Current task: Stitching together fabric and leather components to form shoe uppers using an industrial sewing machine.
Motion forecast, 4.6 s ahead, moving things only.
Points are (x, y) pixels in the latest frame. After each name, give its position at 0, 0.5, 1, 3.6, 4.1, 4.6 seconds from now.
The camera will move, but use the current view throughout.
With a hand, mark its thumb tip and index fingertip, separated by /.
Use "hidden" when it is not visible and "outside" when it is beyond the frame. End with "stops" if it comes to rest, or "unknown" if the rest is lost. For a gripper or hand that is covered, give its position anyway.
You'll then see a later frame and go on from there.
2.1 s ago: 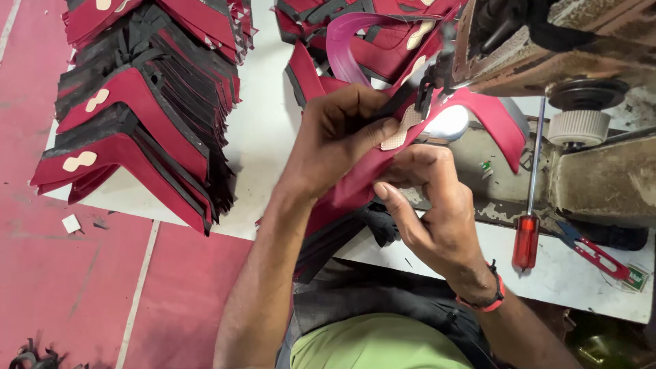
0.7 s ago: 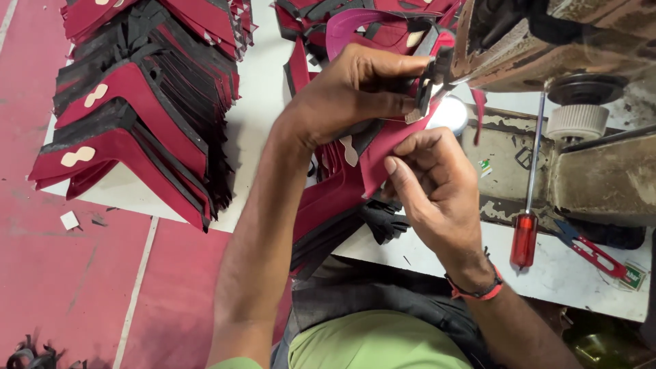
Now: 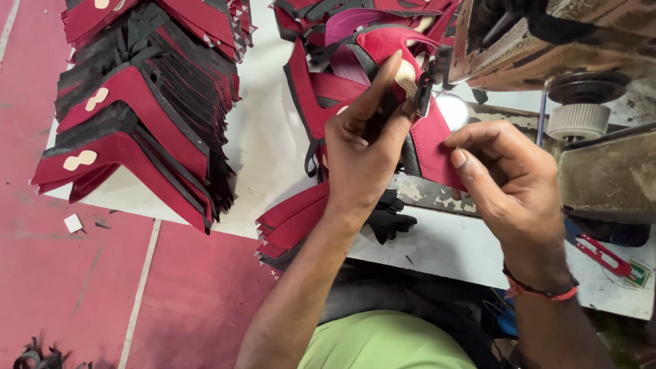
red shoe upper with black trim and cream patches: (420, 118) (424, 117) (422, 114) (437, 21) (406, 35) (406, 35)
red shoe upper with black trim and cream patches: (302, 207) (302, 207) (302, 207) (302, 207) (302, 207) (357, 183)
left hand: (410, 117)/(397, 63) (404, 113)/(391, 55) outside (404, 17)/(442, 6) (377, 97)/(375, 68) (357, 206)/(348, 178)

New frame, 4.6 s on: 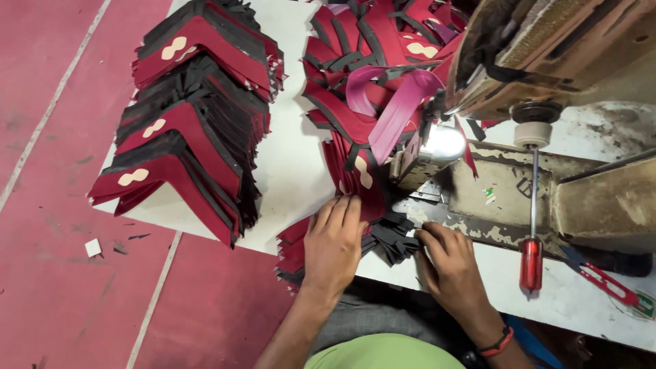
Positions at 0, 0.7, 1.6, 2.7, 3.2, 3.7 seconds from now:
red shoe upper with black trim and cream patches: (364, 200) (394, 213) (408, 157) (394, 150) (418, 155) (426, 157)
left hand: (364, 224)/(356, 199) (401, 263)/(391, 225) (421, 127)/(428, 103) (393, 143)/(412, 104) (418, 148)/(413, 109) (424, 143)/(428, 103)
right hand: (418, 257)/(418, 230) (422, 244)/(427, 257) (421, 173)/(404, 186) (396, 165)/(383, 185) (429, 172)/(422, 191) (446, 174)/(431, 184)

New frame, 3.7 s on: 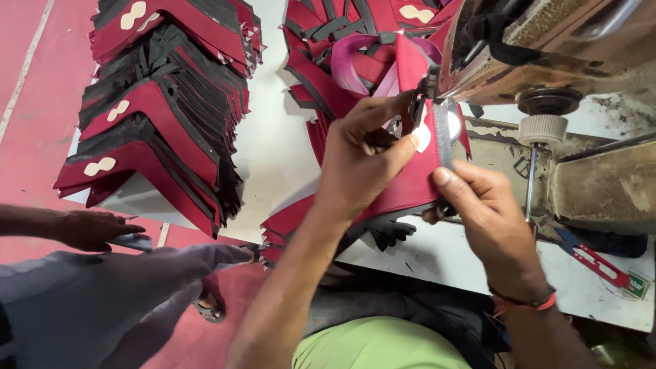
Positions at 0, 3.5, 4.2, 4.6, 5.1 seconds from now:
red shoe upper with black trim and cream patches: (415, 164) (445, 121) (415, 125) (402, 139) (408, 137)
left hand: (414, 143)/(419, 98) (401, 129)/(413, 114) (377, 149)/(382, 125) (396, 156)/(391, 146) (401, 146)/(401, 143)

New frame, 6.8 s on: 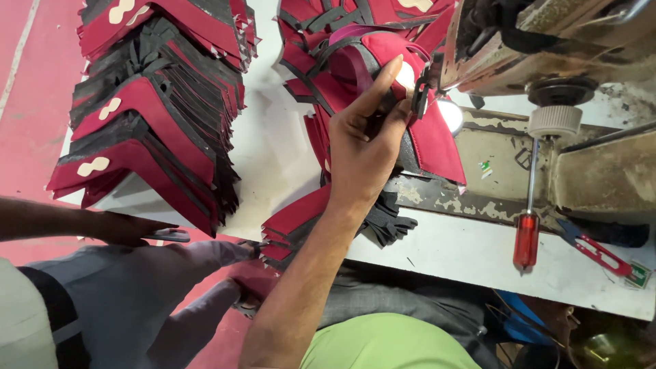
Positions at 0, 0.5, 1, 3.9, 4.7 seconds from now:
red shoe upper with black trim and cream patches: (422, 118) (425, 118) (442, 115) (351, 81) (351, 81)
red shoe upper with black trim and cream patches: (302, 210) (302, 210) (302, 210) (302, 210) (409, 226)
left hand: (408, 111)/(401, 61) (409, 112)/(400, 59) (446, 0)/outside (354, 129)/(360, 100) (394, 269)/(402, 257)

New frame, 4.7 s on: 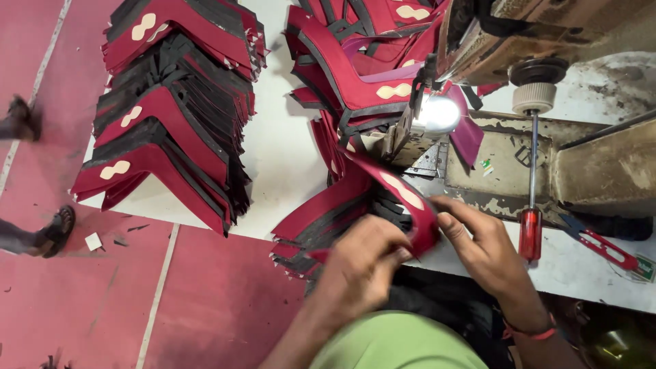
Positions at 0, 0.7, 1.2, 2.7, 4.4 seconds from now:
red shoe upper with black trim and cream patches: (408, 210) (403, 146) (390, 136) (401, 138) (407, 125)
left hand: (396, 256)/(403, 243) (404, 107)/(406, 89) (394, 103)/(401, 80) (402, 126)/(392, 84) (394, 107)/(380, 49)
right hand: (439, 224)/(432, 211) (421, 156)/(413, 173) (398, 150)/(387, 166) (427, 159)/(421, 177) (445, 125)/(439, 149)

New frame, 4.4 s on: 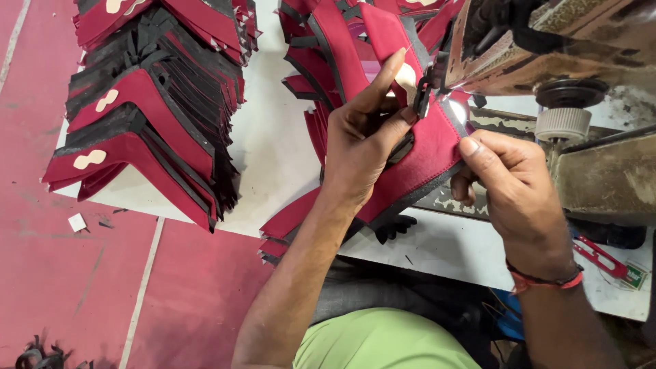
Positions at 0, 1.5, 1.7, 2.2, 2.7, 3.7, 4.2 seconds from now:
red shoe upper with black trim and cream patches: (425, 144) (466, 111) (442, 111) (419, 118) (413, 124) (418, 132) (409, 129)
left hand: (412, 122)/(401, 55) (407, 93)/(424, 72) (400, 123)/(402, 104) (387, 132)/(395, 98) (396, 131)/(396, 106) (411, 128)/(413, 83) (412, 121)/(443, 63)
right hand: (467, 146)/(458, 171) (613, 184)/outside (507, 172)/(553, 149) (382, 184)/(403, 149) (382, 183)/(407, 150) (396, 184)/(402, 173) (391, 170)/(397, 160)

